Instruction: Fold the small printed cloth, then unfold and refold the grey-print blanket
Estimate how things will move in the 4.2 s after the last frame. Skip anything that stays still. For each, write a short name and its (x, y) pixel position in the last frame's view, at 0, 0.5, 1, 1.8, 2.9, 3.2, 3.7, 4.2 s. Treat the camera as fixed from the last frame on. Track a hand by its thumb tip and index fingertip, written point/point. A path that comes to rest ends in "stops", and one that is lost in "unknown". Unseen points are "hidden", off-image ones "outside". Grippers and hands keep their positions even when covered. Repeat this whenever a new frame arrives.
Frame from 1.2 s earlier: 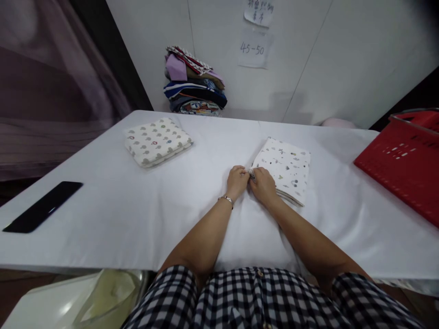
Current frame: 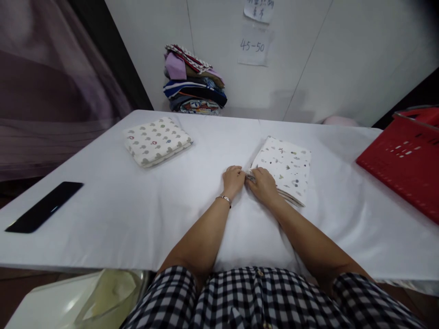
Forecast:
left hand: (241, 172)/(246, 175) (248, 176)/(247, 178) (245, 171)/(245, 175) (247, 170)/(250, 174) (248, 174)/(247, 176) (249, 172)/(251, 174) (253, 180)/(248, 177) (248, 170)/(246, 173)
right hand: (249, 179)/(250, 175) (255, 174)/(254, 173) (254, 175)/(253, 173) (254, 175)/(256, 172) (257, 175)/(257, 174) (255, 176)/(259, 172) (260, 172)/(264, 173) (257, 174)/(258, 172)

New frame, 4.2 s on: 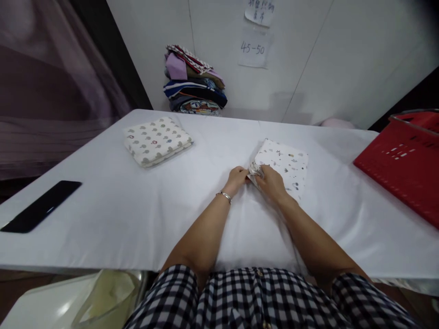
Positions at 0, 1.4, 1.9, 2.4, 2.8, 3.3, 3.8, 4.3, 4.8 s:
white cloth with small plant print: (282, 169) (281, 171) (278, 172) (282, 184) (350, 188) (279, 191) (267, 193) stops
left hand: (249, 171)/(247, 173) (251, 171)/(242, 165) (251, 168)/(242, 163) (265, 166)/(253, 151) (257, 179)/(256, 150) (238, 157)/(236, 151) (242, 170)/(242, 166) (240, 170)/(243, 170) (246, 168)/(246, 170)
right hand: (258, 174)/(259, 172) (258, 194)/(253, 179) (279, 205)/(279, 188) (277, 177)/(283, 152) (391, 157)/(400, 108) (317, 159)/(310, 149) (285, 169)/(278, 162) (281, 169)/(277, 163) (279, 170)/(271, 164)

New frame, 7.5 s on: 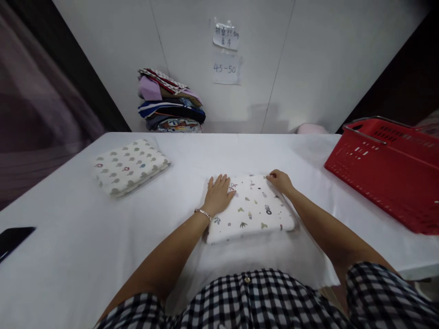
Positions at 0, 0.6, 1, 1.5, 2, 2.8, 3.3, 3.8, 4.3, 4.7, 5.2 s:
white cloth with small plant print: (250, 208) (247, 207) (248, 206) (254, 194) (256, 194) (253, 201) stops
left hand: (234, 191)/(231, 179) (227, 185)/(226, 177) (216, 183)/(218, 186) (220, 197)/(217, 203) (226, 191)/(222, 186) (224, 191)/(220, 192) (224, 192)/(220, 192) (224, 192)/(221, 192) (225, 192)/(221, 192) (224, 190)/(223, 196) (222, 188)/(222, 197)
right hand: (268, 177)/(269, 177) (252, 215)/(247, 199) (275, 223)/(262, 215) (253, 219)/(247, 202) (256, 233)/(247, 218) (248, 165)/(246, 160) (246, 163)/(245, 158) (246, 163)/(246, 161) (245, 163)/(244, 161) (243, 159)/(242, 159) (243, 160)/(242, 157)

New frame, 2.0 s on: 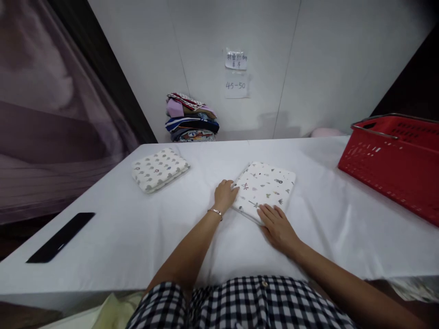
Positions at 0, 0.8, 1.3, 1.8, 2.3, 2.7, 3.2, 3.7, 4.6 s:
white cloth with small plant print: (264, 190) (263, 199) (261, 200) (262, 200) (261, 199) (262, 199) (262, 199) (261, 198) (261, 195)
left hand: (237, 188)/(233, 184) (235, 188)/(231, 188) (235, 189)/(232, 188) (235, 189)/(232, 189) (235, 189)/(232, 189) (235, 187)/(234, 192) stops
right hand: (264, 225)/(256, 211) (257, 166)/(255, 162) (255, 165)/(254, 161) (255, 165)/(255, 163) (254, 164)/(253, 163) (252, 161)/(252, 161) (252, 162)/(252, 160) (243, 171)/(243, 166) (259, 166)/(258, 165)

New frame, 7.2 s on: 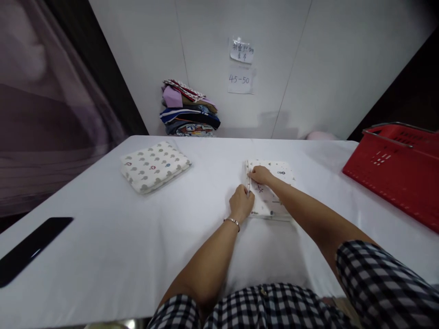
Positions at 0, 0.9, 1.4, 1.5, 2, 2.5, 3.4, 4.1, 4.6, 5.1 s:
white cloth with small plant print: (271, 191) (270, 190) (269, 190) (269, 190) (269, 189) (270, 187) (280, 190) (281, 195) (256, 192) (274, 193)
left hand: (249, 193)/(248, 194) (252, 193)/(250, 187) (250, 193)/(250, 191) (249, 193)/(250, 192) (249, 193)/(249, 193) (249, 194)/(248, 194) (261, 206)/(262, 209) (256, 199)/(255, 203) (260, 198)/(258, 202) (263, 202)/(257, 203)
right hand: (249, 174)/(252, 178) (252, 175)/(251, 177) (250, 171)/(250, 172) (249, 170)/(248, 170) (245, 169)/(241, 166) (261, 201)/(254, 191) (280, 213)/(274, 201) (273, 231)/(266, 213) unknown

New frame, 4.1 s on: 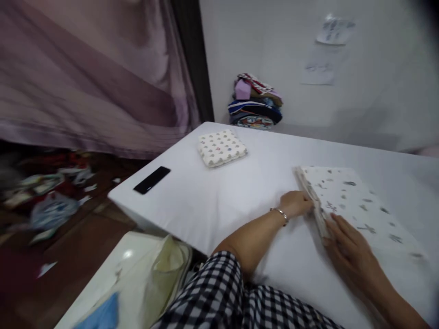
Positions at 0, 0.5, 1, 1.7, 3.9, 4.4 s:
white cloth with small plant print: (353, 210) (314, 197) (340, 205) (356, 205) hidden hidden
left hand: (312, 203)/(308, 207) (317, 204)/(312, 207) (321, 209)/(311, 209) (312, 198)/(308, 201) unknown

